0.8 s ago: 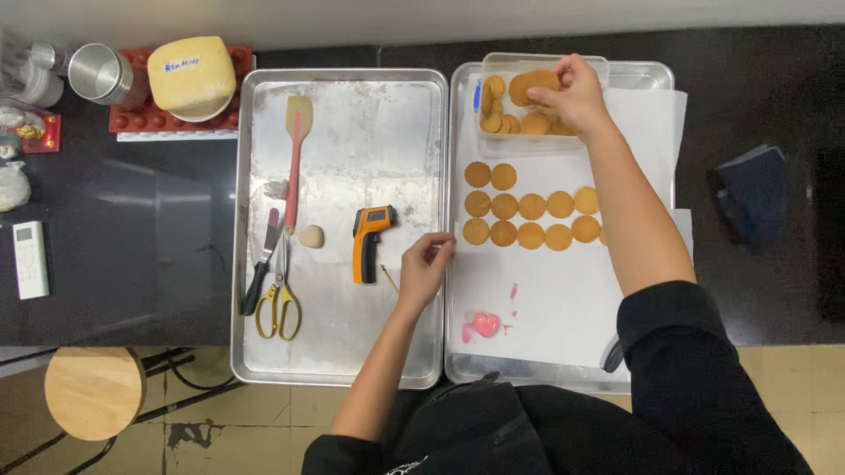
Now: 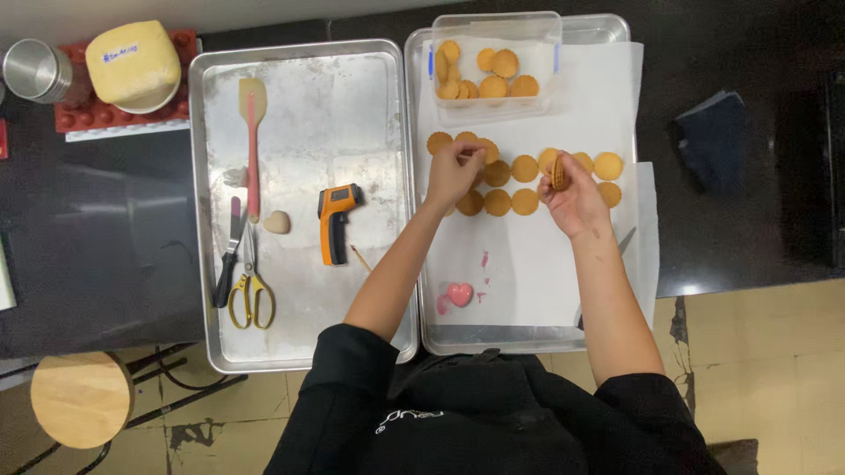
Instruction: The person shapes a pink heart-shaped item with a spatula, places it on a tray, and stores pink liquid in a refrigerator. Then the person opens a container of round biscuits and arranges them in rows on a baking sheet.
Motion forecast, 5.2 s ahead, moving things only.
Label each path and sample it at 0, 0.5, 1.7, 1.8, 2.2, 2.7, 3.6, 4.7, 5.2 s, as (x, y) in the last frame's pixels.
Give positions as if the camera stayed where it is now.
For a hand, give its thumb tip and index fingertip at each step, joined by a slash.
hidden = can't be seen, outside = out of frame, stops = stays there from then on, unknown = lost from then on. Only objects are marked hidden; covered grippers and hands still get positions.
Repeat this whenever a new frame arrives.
round golden biscuit: hidden hidden hidden hidden hidden (495, 170) (577, 129) (569, 139) (569, 139)
round golden biscuit: (560, 172) (561, 148) (469, 167) (472, 166) (479, 173) (487, 172) (485, 172) (597, 136) (595, 139)
left hand: (484, 151)/(484, 149) (491, 133)/(490, 129) (468, 173)/(459, 155) (470, 171)/(461, 154) (472, 171)/(471, 155) (486, 171)/(486, 158) (478, 172)/(475, 166) (484, 187)/(480, 180) (415, 210)/(415, 202)
right hand: (568, 159)/(559, 155) (548, 142)/(557, 129) (522, 132)/(533, 123) (520, 124)/(527, 127) (552, 125)/(558, 121) (529, 136)/(531, 135) (579, 125)/(580, 118) (597, 136)/(602, 121) (595, 134)/(597, 120)

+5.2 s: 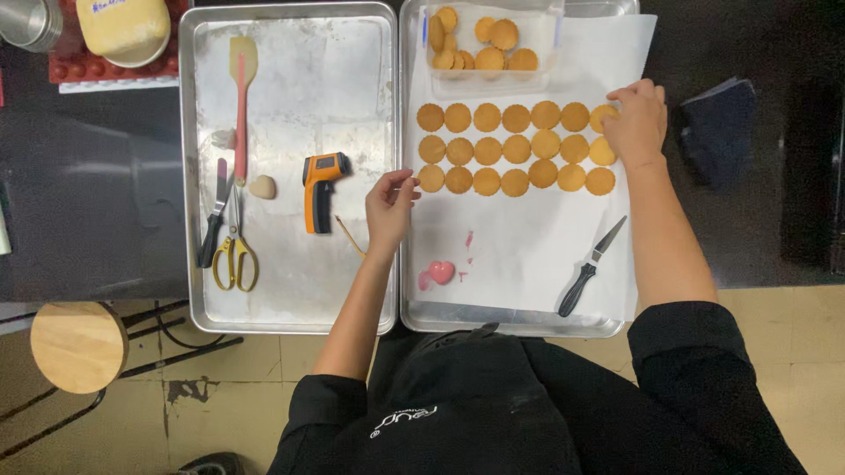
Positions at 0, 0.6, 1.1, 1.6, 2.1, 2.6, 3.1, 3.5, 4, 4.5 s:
black-handled offset spatula: (590, 267) (590, 267) (593, 268) (586, 268) (596, 233) (518, 223) (509, 226) (497, 232) stops
left hand: (410, 181)/(411, 173) (356, 237)/(353, 243) (402, 280)/(402, 280) (351, 263)/(350, 261) (314, 241)/(313, 239) (495, 334)/(497, 297) (499, 330)/(490, 284) stops
right hand: (605, 114)/(607, 99) (599, 241)/(585, 231) (594, 282)/(583, 277) (586, 279)/(580, 275) (591, 234)/(592, 229) (525, 211)/(531, 210) (512, 216)/(516, 214) (499, 220)/(503, 217) (493, 227)/(497, 226) (497, 226)/(499, 226)

